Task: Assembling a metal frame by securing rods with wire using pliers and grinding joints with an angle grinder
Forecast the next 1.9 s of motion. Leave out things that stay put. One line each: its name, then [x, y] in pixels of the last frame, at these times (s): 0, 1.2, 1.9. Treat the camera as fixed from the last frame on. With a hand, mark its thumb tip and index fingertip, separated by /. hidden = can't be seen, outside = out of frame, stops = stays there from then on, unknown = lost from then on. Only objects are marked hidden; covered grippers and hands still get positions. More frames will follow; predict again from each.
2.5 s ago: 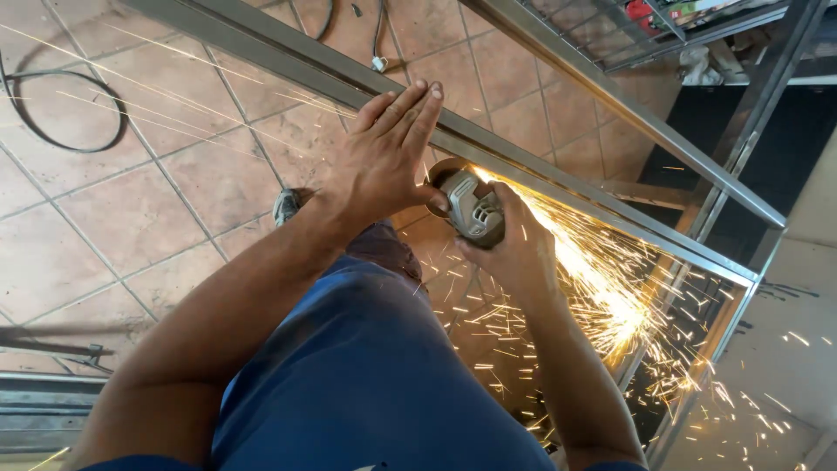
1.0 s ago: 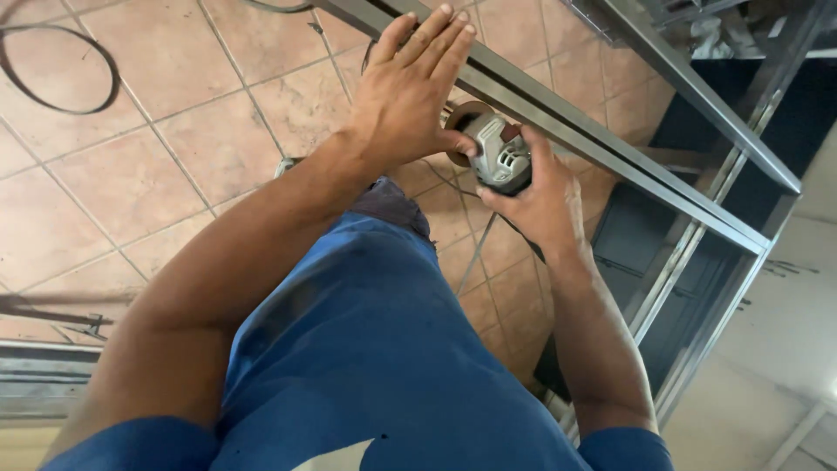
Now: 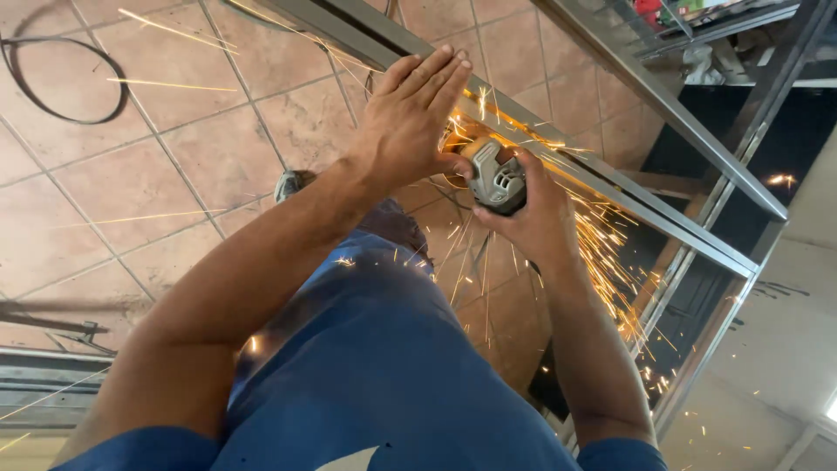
right hand: [474, 210]/[511, 151] [476, 211]/[515, 128] [473, 210]/[512, 128]

